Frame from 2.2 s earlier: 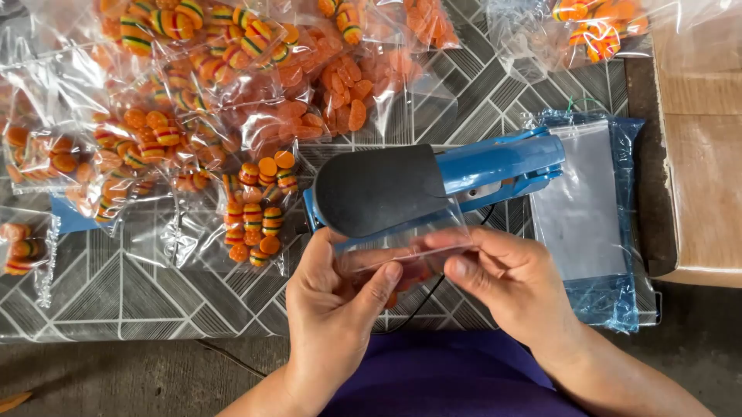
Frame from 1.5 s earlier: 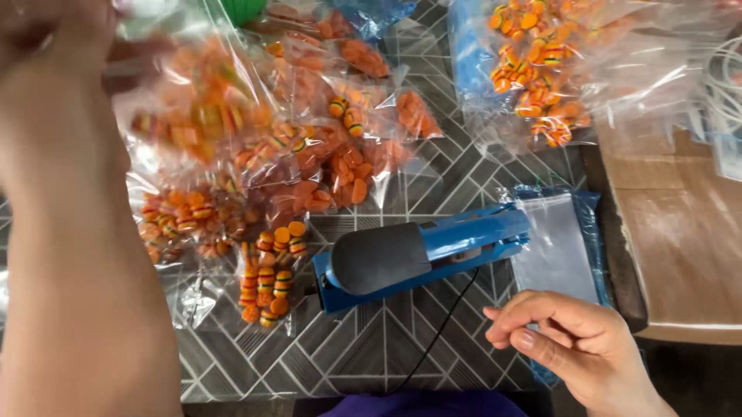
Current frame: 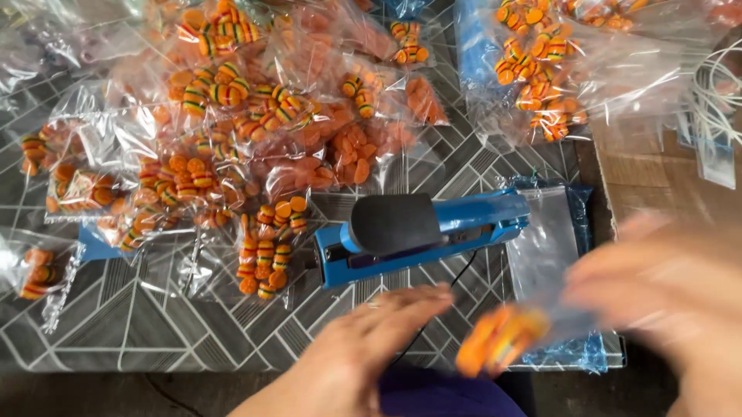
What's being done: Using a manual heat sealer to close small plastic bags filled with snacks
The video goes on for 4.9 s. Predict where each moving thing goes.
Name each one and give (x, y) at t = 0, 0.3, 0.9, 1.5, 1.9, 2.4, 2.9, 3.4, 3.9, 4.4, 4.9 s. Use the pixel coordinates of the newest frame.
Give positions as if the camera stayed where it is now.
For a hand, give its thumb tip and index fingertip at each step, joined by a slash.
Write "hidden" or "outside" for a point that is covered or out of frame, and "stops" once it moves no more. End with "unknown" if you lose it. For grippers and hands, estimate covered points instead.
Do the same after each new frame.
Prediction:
clear bag of burger gummies: (510, 336) (441, 391) (417, 333) (423, 338) (417, 339) (407, 322) (407, 322) (413, 299) (396, 306) (388, 292) (396, 323)
left hand: (430, 416)/(445, 307) outside/(469, 390) (396, 331)/(428, 310) (401, 325)/(432, 322) (416, 338)/(429, 318) (418, 301)/(414, 299) (417, 307)/(416, 302) (418, 299)/(426, 275) (406, 284)/(421, 281) (408, 293)/(414, 286) (409, 293)/(418, 279)
right hand: (544, 319)/(520, 314) (482, 347)/(485, 357) (458, 290)/(444, 296) (426, 306)/(448, 315) (434, 277)/(421, 278) (401, 346)/(365, 277) (366, 293)/(369, 241) (510, 334)/(456, 303) (403, 311)/(399, 267) (371, 334)/(357, 245) (418, 358)/(375, 283)

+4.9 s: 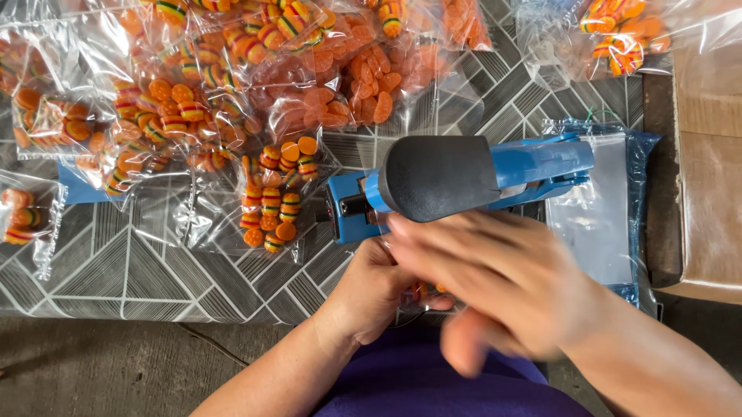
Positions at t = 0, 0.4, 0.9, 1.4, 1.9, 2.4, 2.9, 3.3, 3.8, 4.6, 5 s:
blue heat sealer with black handle: (468, 181) (468, 181) (464, 185) (445, 193) (439, 194) (441, 197) (442, 196) (442, 197) (441, 199) (460, 190) (468, 187)
clear bag of burger gummies: (424, 290) (450, 263) (450, 260) stops
left hand: (441, 259)/(451, 241) (454, 266)/(463, 236) (455, 260)/(468, 234) (454, 258)/(465, 232) (455, 259)/(467, 232) (457, 264)/(466, 232) (460, 262)/(469, 232) (459, 263)/(467, 232) (461, 266)/(470, 234) (460, 269)/(466, 230) (456, 280)/(464, 233)
right hand: (466, 350)/(411, 252) (593, 87)/(537, 80) (509, 84)/(437, 64) (436, 113)/(405, 86) (416, 118)/(399, 91) (400, 119)/(400, 98) (398, 120)/(404, 99) (398, 125)/(404, 102) (397, 125)/(405, 107) (449, 91)/(433, 76) (493, 268)/(489, 251)

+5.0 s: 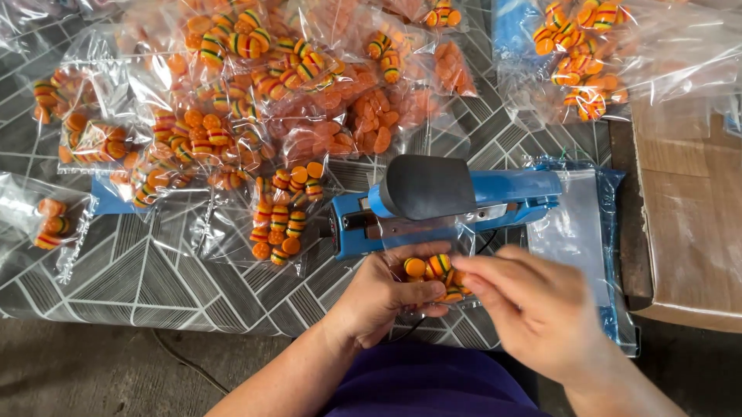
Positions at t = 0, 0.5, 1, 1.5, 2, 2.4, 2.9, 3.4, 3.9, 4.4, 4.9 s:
clear bag of burger gummies: (435, 271) (412, 269) (422, 270) (436, 279) (444, 282) (421, 277) (435, 284) (452, 288) stops
left hand: (443, 290)/(451, 250) (434, 305)/(440, 273) (441, 297)/(448, 257) (442, 295)/(450, 252) (443, 292)/(452, 253) (443, 303)/(446, 262) (443, 308)/(450, 259) (445, 296)/(445, 240) (436, 298)/(416, 240) (416, 286)/(397, 240) (417, 283)/(398, 230)
right hand: (473, 274)/(468, 257) (433, 270)/(401, 221) (440, 279)/(429, 237) (486, 251)/(471, 230) (503, 251)/(487, 211) (458, 262)/(446, 257) (473, 263)/(460, 236) (500, 252)/(459, 248) (476, 237)/(448, 240) (459, 257)/(445, 249) (461, 254)/(449, 251)

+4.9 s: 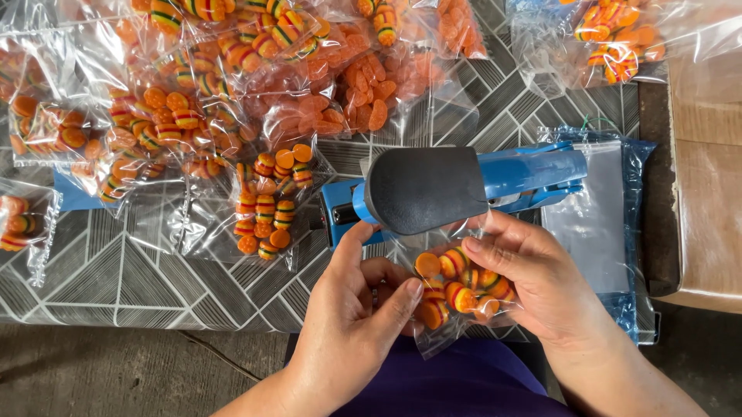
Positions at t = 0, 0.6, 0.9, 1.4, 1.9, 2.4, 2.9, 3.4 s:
clear bag of burger gummies: (456, 285) (459, 283) (458, 283) (454, 283) (452, 283) (451, 284) (453, 282) (425, 279)
left hand: (417, 282)/(395, 219) (432, 281)/(417, 221) (437, 272)/(427, 218) (428, 239)/(412, 279) (418, 227)/(422, 219) (431, 220)/(454, 192) (427, 218)/(448, 199) (415, 271)/(428, 251)
right hand: (467, 242)/(453, 238) (468, 244)/(459, 239) (467, 244)/(453, 234) (475, 242)/(452, 230) (468, 240)/(441, 217) (471, 235)/(443, 219) (476, 232)/(453, 214) (449, 263)/(434, 251)

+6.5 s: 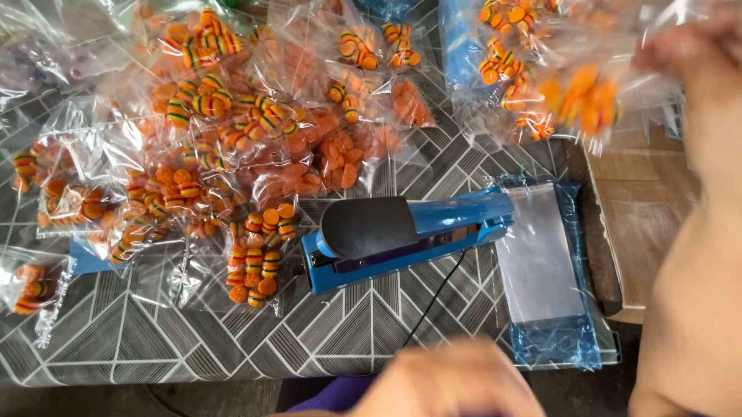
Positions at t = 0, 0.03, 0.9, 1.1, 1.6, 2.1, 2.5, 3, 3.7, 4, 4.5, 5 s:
clear bag of burger gummies: (582, 98) (571, 128) (445, 346) (428, 335) (430, 338) (413, 331) (434, 330) (414, 332) (404, 315) (412, 315) stops
right hand: (671, 37)/(664, 42) (661, 68)/(664, 77) (454, 342)/(463, 323) (472, 323)/(458, 311) (475, 302)/(466, 297) (471, 297)/(470, 287) (438, 302)/(438, 304) (460, 281)/(458, 268) (396, 329)/(355, 272) (371, 272)/(374, 249) (367, 273)/(368, 237) (373, 264)/(371, 240)

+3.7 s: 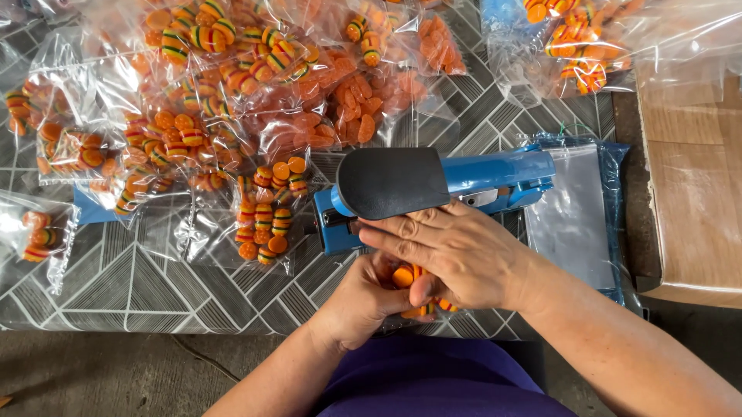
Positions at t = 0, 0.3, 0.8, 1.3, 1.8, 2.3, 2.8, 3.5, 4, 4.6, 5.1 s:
blue heat sealer with black handle: (436, 191) (436, 191) (436, 191) (436, 191) (436, 191) (436, 191) (436, 191) (436, 191) (436, 191) (436, 191) (416, 211)
clear bag of burger gummies: (415, 284) (423, 284) (421, 278) (423, 279) (410, 294) (415, 280) (402, 270) (436, 283) (418, 270) (432, 271) (432, 270)
left hand: (433, 300)/(439, 278) (427, 295)/(436, 268) (424, 288)/(433, 269) (429, 292)/(435, 265) (420, 287)/(428, 270) (422, 296)/(430, 265) (428, 284)/(429, 260) (437, 292)/(449, 249) (433, 285)/(445, 256) (432, 279)/(445, 246) (432, 278)/(445, 245)
right hand: (405, 297)/(364, 236) (382, 237)/(385, 212) (377, 238)/(379, 199) (384, 229)/(383, 202) (397, 324)/(357, 260) (374, 244)/(354, 193) (372, 292)/(363, 207) (525, 323)/(513, 285) (409, 309)/(411, 228) (499, 135)/(456, 101) (427, 149)/(408, 83)

